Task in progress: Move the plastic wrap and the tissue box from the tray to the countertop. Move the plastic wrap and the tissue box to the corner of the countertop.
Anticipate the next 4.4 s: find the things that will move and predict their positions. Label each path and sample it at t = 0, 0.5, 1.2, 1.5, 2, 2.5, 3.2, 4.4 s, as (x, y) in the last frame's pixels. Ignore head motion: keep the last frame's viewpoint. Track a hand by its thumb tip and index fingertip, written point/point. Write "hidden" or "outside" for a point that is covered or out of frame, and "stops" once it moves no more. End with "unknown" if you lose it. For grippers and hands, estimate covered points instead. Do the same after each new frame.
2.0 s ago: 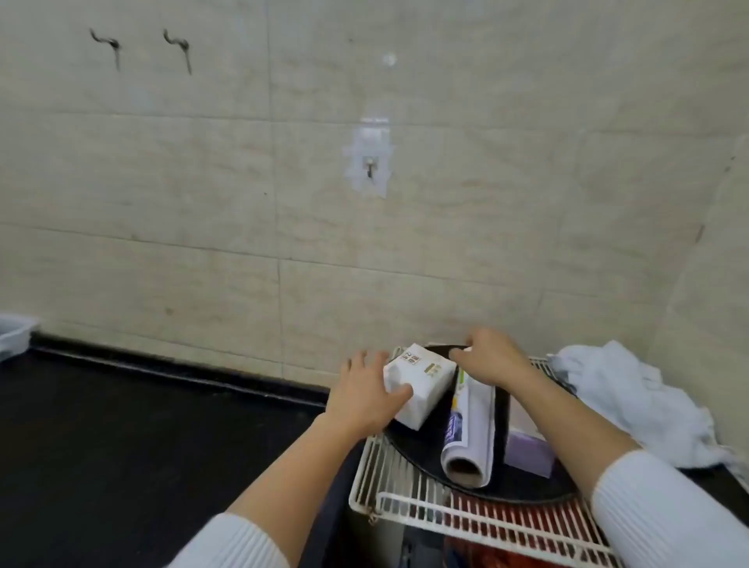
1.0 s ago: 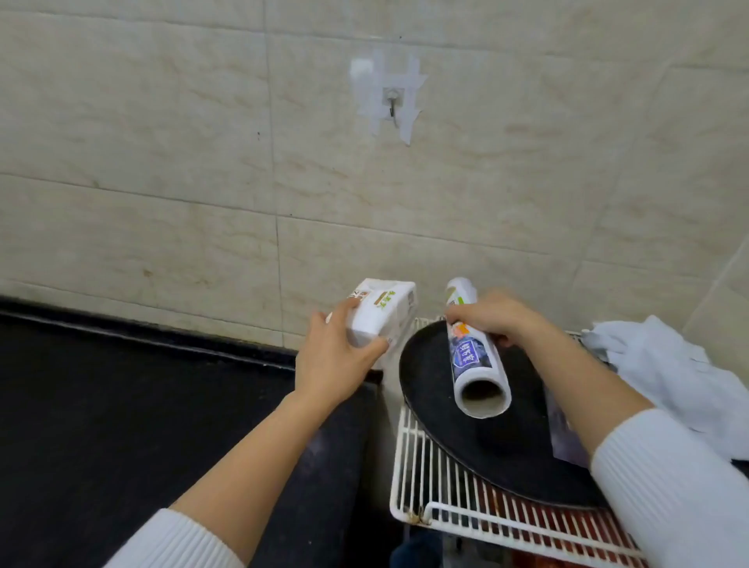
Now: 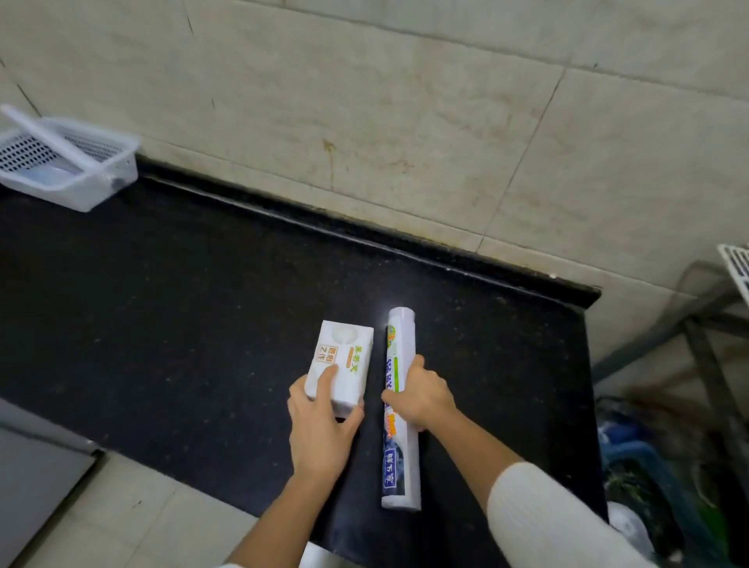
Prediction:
thick white plastic wrap roll: (401, 406) (400, 408) (402, 387) (402, 387) (402, 387) (402, 387) (402, 387) (393, 407)
printed cardboard plastic wrap sleeve: (398, 410) (398, 411) (400, 390) (400, 390) (400, 390) (400, 390) (400, 390) (389, 411)
purple and white carton: outside outside outside outside outside outside (472, 430) (473, 432)
left hand: (363, 402)/(333, 363) (371, 368)/(358, 339) outside outside outside (707, 342)/(683, 309) (317, 464)/(300, 430) (363, 401)/(342, 349)
right hand: (382, 391)/(413, 367) (410, 356)/(438, 346) outside outside outside outside (453, 434)/(493, 408) (369, 402)/(405, 391)

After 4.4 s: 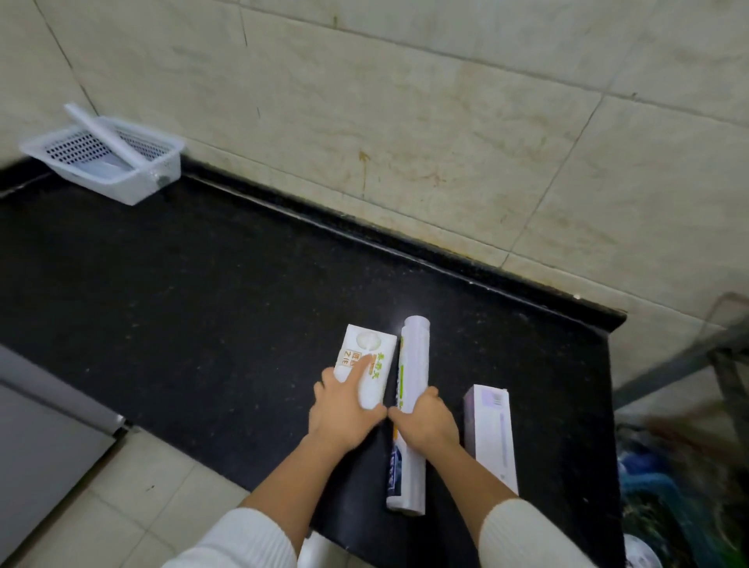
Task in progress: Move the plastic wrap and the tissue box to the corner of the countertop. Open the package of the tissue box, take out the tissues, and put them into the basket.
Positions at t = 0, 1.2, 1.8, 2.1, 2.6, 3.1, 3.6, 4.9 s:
white rectangular tissue pack: (363, 368) outside outside outside outside stops
thick white plastic wrap roll: (411, 413) (52, 266) (44, 230) (39, 230) (17, 218) (18, 224) stops
printed cardboard plastic wrap sleeve: (407, 417) (51, 270) (43, 233) (39, 233) (19, 221) (19, 227) stops
purple and white carton: (491, 440) (491, 440) (491, 440) (491, 440) (491, 440) (491, 440) (491, 440) (132, 285)
left hand: (384, 404)/(366, 352) outside outside outside outside (176, 271)/(194, 255) (343, 399)/(359, 371) (81, 278)/(96, 270)
right hand: (388, 406)/(423, 398) (33, 266)/(70, 260) (24, 227)/(63, 221) (24, 230)/(57, 220) (25, 211)/(69, 206) (191, 283)/(227, 280) (414, 426)/(448, 423) (115, 295)/(154, 285)

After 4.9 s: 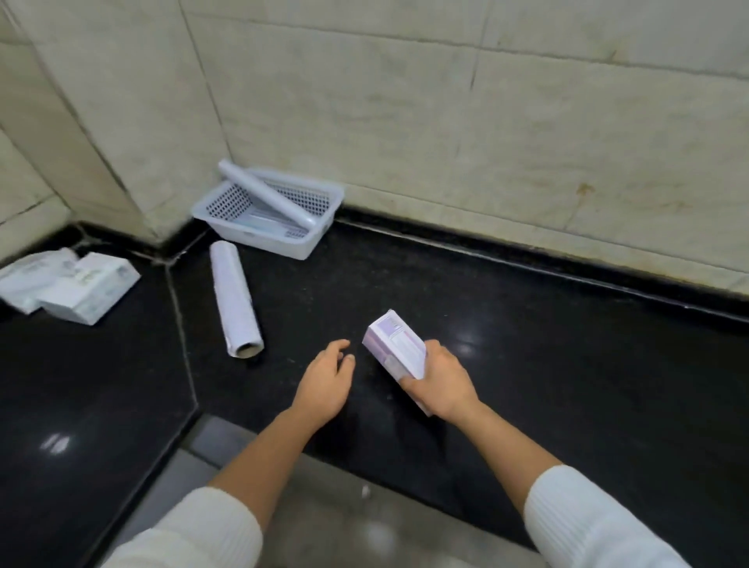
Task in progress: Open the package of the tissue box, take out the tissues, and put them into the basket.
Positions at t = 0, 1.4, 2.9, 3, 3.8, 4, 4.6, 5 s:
purple and white carton: (401, 358) (184, 260) (198, 235) (196, 234) (203, 241) (203, 243) (208, 255) (204, 253)
bundle of wrapped blue-white tissues: hidden hidden hidden hidden (224, 227) (224, 231) (225, 244) (227, 237)
left hand: (349, 357)/(347, 343) (152, 257)/(162, 262) (215, 246)/(195, 213) (212, 244)/(192, 211) (215, 253)/(199, 217) (214, 256)/(202, 221) (214, 272)/(210, 232) (209, 265)/(202, 228)
right hand: (398, 373)/(421, 355) (211, 237)/(215, 238) (224, 221)/(229, 231) (217, 228)/(220, 233) (211, 230)/(214, 202) (215, 239)/(210, 209) (213, 255)/(204, 239) (241, 230)/(226, 230)

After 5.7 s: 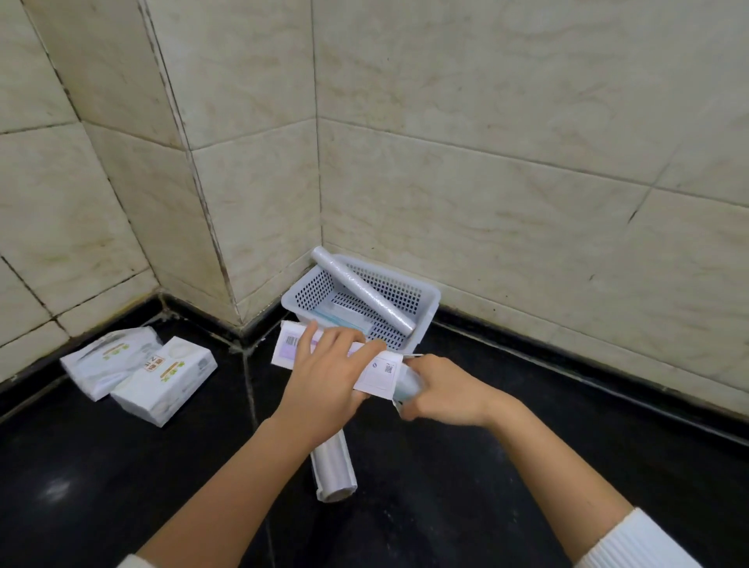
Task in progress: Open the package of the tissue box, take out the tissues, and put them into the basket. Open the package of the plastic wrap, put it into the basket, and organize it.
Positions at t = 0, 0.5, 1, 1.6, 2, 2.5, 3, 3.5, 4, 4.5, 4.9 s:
thick white plastic wrap roll: (330, 451) (330, 451) (330, 451) (330, 451) (330, 451) (330, 451) (325, 417) (329, 411) (353, 308) (368, 269) (368, 274)
printed cardboard plastic wrap sleeve: (330, 453) (330, 453) (330, 453) (330, 453) (330, 453) (330, 453) (320, 422) (314, 433) (316, 385) stops
purple and white carton: (339, 361) (423, 387) (464, 449) (459, 451) (459, 451) (459, 451) (459, 451) (459, 451) (459, 451) hidden hidden
bundle of wrapped blue-white tissues: (405, 382) (484, 415) (528, 400) (432, 350) (363, 316) (360, 323) stops
left hand: (363, 390)/(376, 350) (446, 414)/(467, 379) (478, 470)/(506, 444) (369, 367)/(368, 339) (331, 334)/(333, 314) (327, 336)/(330, 310) (307, 394)/(305, 398) (294, 416)/(299, 427) (299, 332)/(282, 313) (328, 318)/(304, 295) (330, 317)/(306, 296)
right hand: (403, 414)/(389, 395) (493, 434)/(484, 425) (560, 435)/(555, 438) (440, 372)/(443, 371) (377, 320)/(379, 313) (370, 324)/(367, 310) (316, 404)/(321, 401) (311, 415)/(329, 417) (352, 310)/(353, 312) (375, 282)/(379, 269) (380, 287)/(385, 270)

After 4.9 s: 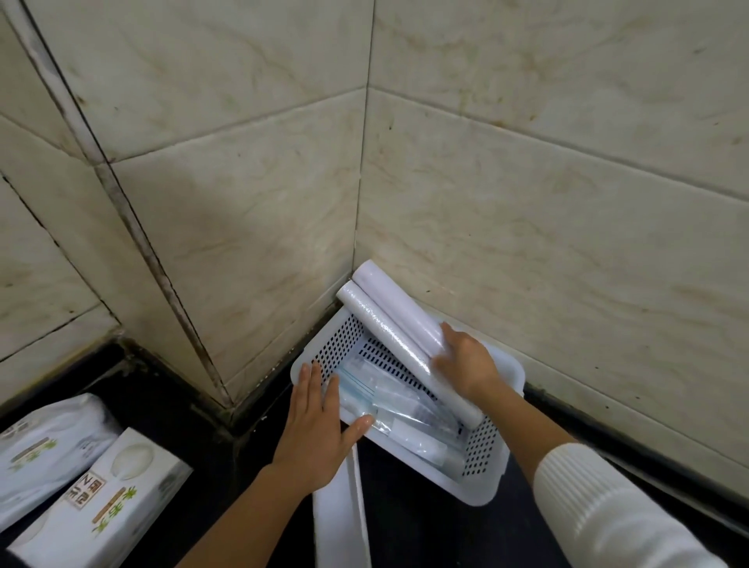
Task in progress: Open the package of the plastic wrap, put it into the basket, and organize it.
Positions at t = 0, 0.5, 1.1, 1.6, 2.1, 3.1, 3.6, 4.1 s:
white rectangular tissue pack: (104, 501) (104, 501) (104, 501) (117, 504) (120, 500) (124, 407) (101, 415) (101, 415)
thick white plastic wrap roll: (418, 326) (413, 333) (423, 342) stops
crumpled soft white tissue pack: (49, 453) (49, 453) (49, 453) (49, 453) (56, 430) (93, 372) (80, 372) (80, 372)
left hand: (367, 417)/(329, 365) (357, 408)/(325, 364) (123, 508)/(112, 474) (30, 532)/(33, 500) (16, 472)/(22, 462) (47, 419)/(43, 388) (259, 468)/(264, 434) (356, 411)/(354, 380)
right hand: (437, 355)/(443, 324) (422, 359)/(424, 326) (183, 492)/(187, 457) (117, 532)/(130, 482) (116, 521)/(125, 467) (99, 420)/(121, 406) (320, 420)/(318, 428) (414, 447)/(424, 407)

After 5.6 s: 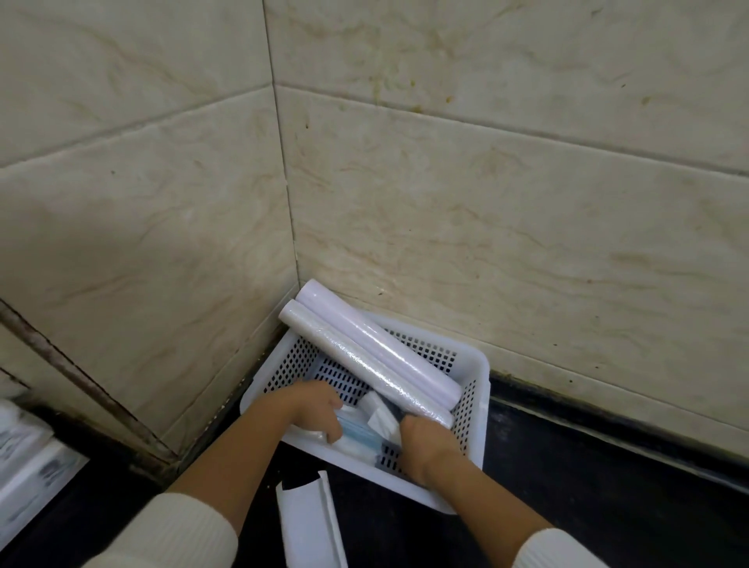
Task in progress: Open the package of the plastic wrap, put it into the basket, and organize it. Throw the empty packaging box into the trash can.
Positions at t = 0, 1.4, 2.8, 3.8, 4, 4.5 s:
printed cardboard plastic wrap sleeve: (311, 527) (311, 527) outside outside outside hidden
bundle of wrapped blue-white tissues: (384, 419) (320, 402) (378, 459) hidden hidden hidden
flat wrapped blue-white packet: (355, 430) hidden (356, 454) hidden hidden hidden
left hand: (333, 437)/(334, 424) (268, 399)/(255, 356) (345, 563)/(313, 505) outside unknown
right hand: (410, 445)/(406, 436) (298, 407)/(305, 415) (460, 521)/(450, 497) outside outside unknown

